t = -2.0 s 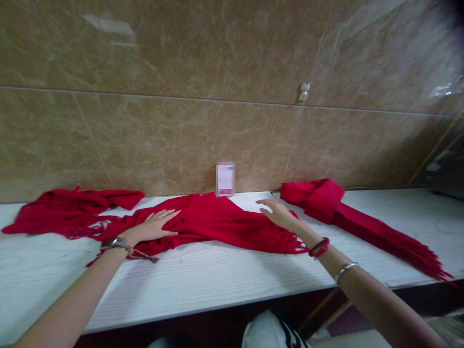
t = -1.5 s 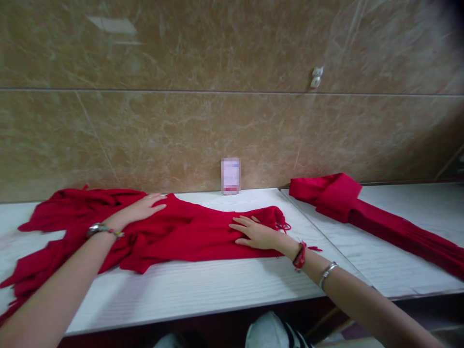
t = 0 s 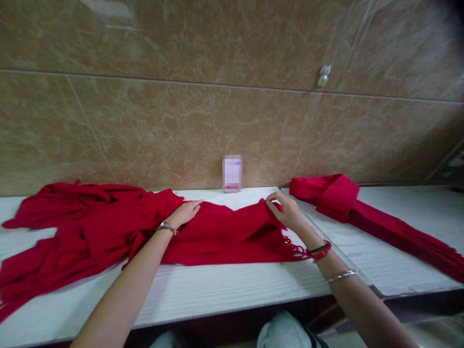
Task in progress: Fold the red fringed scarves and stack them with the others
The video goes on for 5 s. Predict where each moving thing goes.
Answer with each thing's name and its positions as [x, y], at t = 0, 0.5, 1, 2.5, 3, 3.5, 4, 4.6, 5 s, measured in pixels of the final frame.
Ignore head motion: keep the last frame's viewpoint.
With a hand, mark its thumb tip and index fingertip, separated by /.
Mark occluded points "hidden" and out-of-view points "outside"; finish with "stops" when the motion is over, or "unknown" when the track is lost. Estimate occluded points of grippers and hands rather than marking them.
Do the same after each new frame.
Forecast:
red fringed scarf: [197, 236] [201, 234] [201, 232] [208, 242] [211, 248] [205, 248] [217, 251] stops
left hand: [196, 207]/[202, 202] [196, 210]/[204, 205] [201, 213]/[200, 200] [179, 185]/[177, 187] [210, 208]/[208, 200] [199, 207]/[198, 200] [218, 205]/[215, 198] [234, 216]/[235, 206] [232, 215]/[233, 206]
right hand: [268, 201]/[265, 204] [261, 223]/[260, 223] [268, 208]/[265, 198] [275, 178]/[275, 180] [254, 204]/[254, 197] [251, 205]/[252, 197] [281, 211]/[275, 208] [326, 225]/[312, 221] [298, 239]/[292, 231]

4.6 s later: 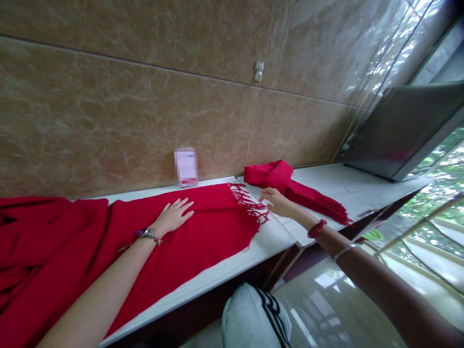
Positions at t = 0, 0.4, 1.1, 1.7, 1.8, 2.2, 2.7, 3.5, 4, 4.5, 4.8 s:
red fringed scarf: [174, 251] [171, 252] [171, 248] [175, 250] [174, 255] [175, 253] [174, 255] [173, 252] [173, 249] [172, 232] [172, 229]
left hand: [191, 212]/[193, 203] [189, 212]/[191, 203] [188, 211]/[191, 202] [199, 211]/[201, 202] [207, 222]/[211, 210] [206, 226]/[208, 211] [205, 225]/[208, 211] [205, 224]/[208, 211] [206, 226]/[208, 211] [227, 219]/[227, 206] [228, 224]/[229, 209]
right hand: [268, 205]/[259, 204] [248, 222]/[244, 215] [276, 209]/[267, 204] [259, 211]/[253, 211] [253, 217]/[247, 219] [260, 220]/[250, 217] [263, 231]/[256, 227] [275, 216]/[276, 219] [260, 222]/[255, 224] [254, 215]/[248, 217] [271, 211]/[270, 216]

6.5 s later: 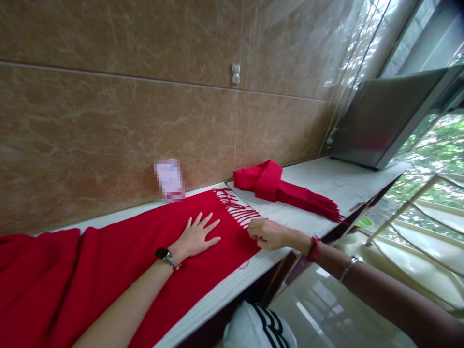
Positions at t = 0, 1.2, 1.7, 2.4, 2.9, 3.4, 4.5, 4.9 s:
red fringed scarf: [154, 257] [157, 259] [158, 264] [172, 263] [172, 263] [168, 266] stops
left hand: [220, 239]/[220, 221] [208, 225]/[203, 213] [208, 225]/[204, 214] [185, 214]/[178, 207] [175, 222]/[168, 212] [176, 222]/[168, 213] unknown
right hand: [258, 240]/[255, 246] [233, 200]/[228, 200] [241, 195]/[240, 199] [221, 197]/[219, 195] [223, 197]/[220, 197] unknown

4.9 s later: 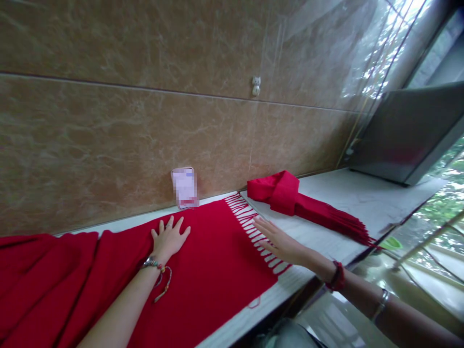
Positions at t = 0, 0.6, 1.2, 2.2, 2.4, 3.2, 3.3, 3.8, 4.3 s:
red fringed scarf: [180, 276] [180, 277] [181, 273] [185, 272] [183, 274] [174, 290] [172, 291] [165, 300] [170, 290]
left hand: [190, 228]/[183, 219] [190, 226]/[185, 216] [190, 227]/[185, 218] [189, 228]/[186, 218] [189, 227]/[186, 218] [185, 237]/[181, 226] [177, 246]/[174, 233] [168, 252]/[169, 237] [169, 253]/[164, 236]
right hand: [263, 241]/[255, 224] [271, 238]/[264, 222] [256, 222]/[251, 213] [225, 211]/[223, 201] [224, 228]/[220, 217] [220, 246]/[214, 232] [221, 246]/[215, 232] [227, 242]/[223, 227] [229, 234]/[222, 224]

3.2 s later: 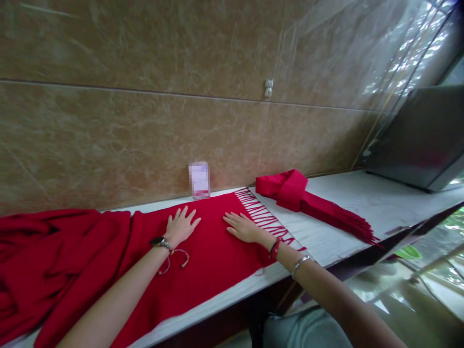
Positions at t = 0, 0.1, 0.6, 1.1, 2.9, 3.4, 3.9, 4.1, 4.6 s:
red fringed scarf: [188, 261] [187, 261] [181, 268] [185, 261] [186, 266] [181, 264] [180, 264] [175, 264] [174, 265]
left hand: [198, 220]/[194, 212] [191, 227]/[188, 217] [184, 231]/[184, 220] [184, 232]/[180, 219] [177, 224]/[177, 215] [147, 218]/[150, 214] unknown
right hand: [227, 230]/[222, 218] [228, 229]/[223, 218] [233, 227]/[230, 215] [236, 221]/[230, 213] [234, 202]/[230, 197] [223, 198]/[222, 194] stops

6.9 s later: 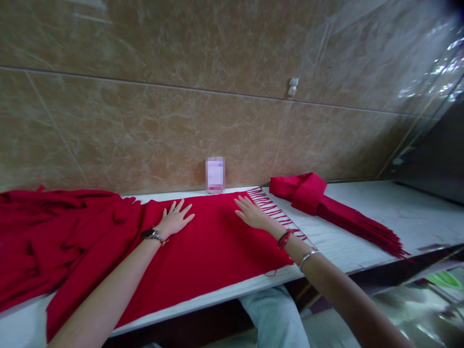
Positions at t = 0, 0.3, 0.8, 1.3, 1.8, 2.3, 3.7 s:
red fringed scarf: [188, 253] [188, 251] [190, 250] [190, 251] [181, 246] [180, 260] [192, 230]
right hand: [237, 214]/[234, 202] [245, 224]/[239, 214] [249, 196]/[245, 192] [242, 194]/[237, 193] [253, 188]/[250, 187] [283, 230]/[278, 233] [277, 229]/[268, 228]

